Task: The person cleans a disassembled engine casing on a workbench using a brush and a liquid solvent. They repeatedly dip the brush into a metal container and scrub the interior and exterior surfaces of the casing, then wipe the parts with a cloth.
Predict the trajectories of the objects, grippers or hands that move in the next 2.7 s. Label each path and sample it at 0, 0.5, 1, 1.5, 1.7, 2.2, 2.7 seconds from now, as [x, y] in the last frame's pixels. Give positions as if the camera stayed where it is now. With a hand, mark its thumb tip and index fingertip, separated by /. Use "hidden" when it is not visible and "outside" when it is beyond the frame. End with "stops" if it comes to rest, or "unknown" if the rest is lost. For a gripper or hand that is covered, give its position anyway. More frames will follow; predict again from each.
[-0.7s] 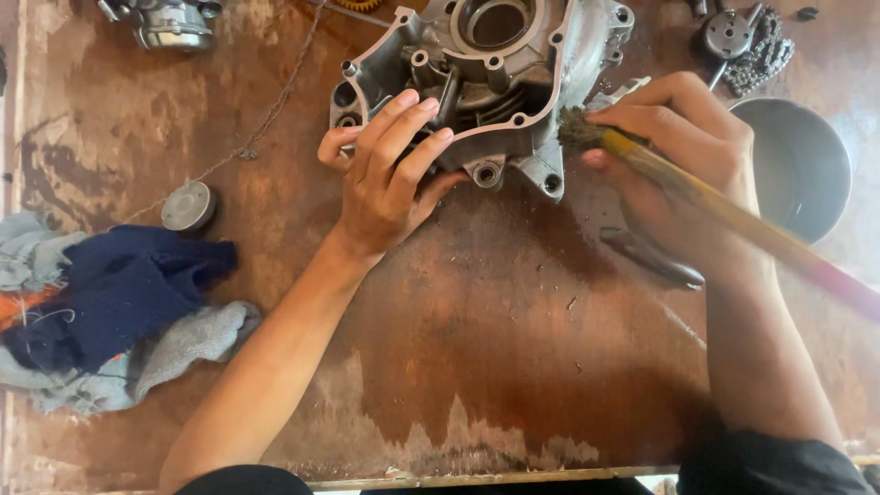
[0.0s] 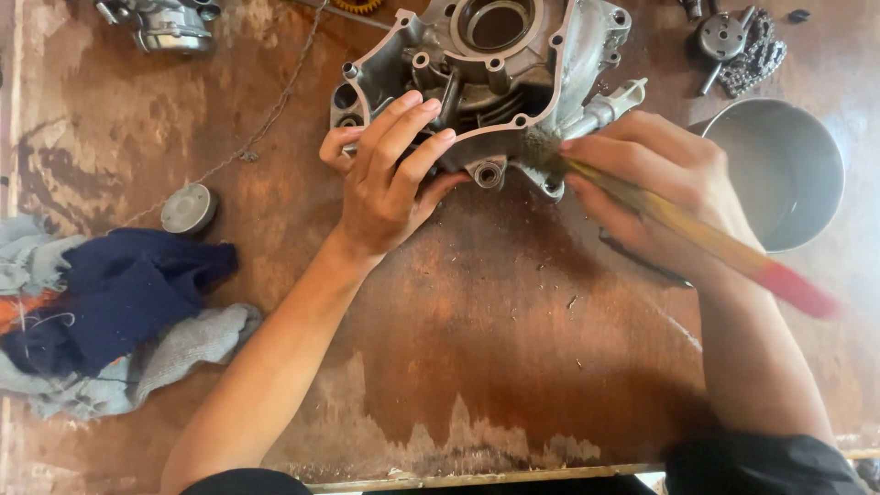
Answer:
wooden paintbrush with red-tipped handle: [674, 217] [572, 222] [652, 146] [840, 160] [864, 163] [858, 169] [870, 178]
right hand: [572, 178]/[576, 153] [526, 187]/[545, 175] [619, 162]/[640, 153] [774, 179]/[803, 165] [793, 181]/[833, 159] [802, 179]/[808, 168] [838, 179]/[837, 173]

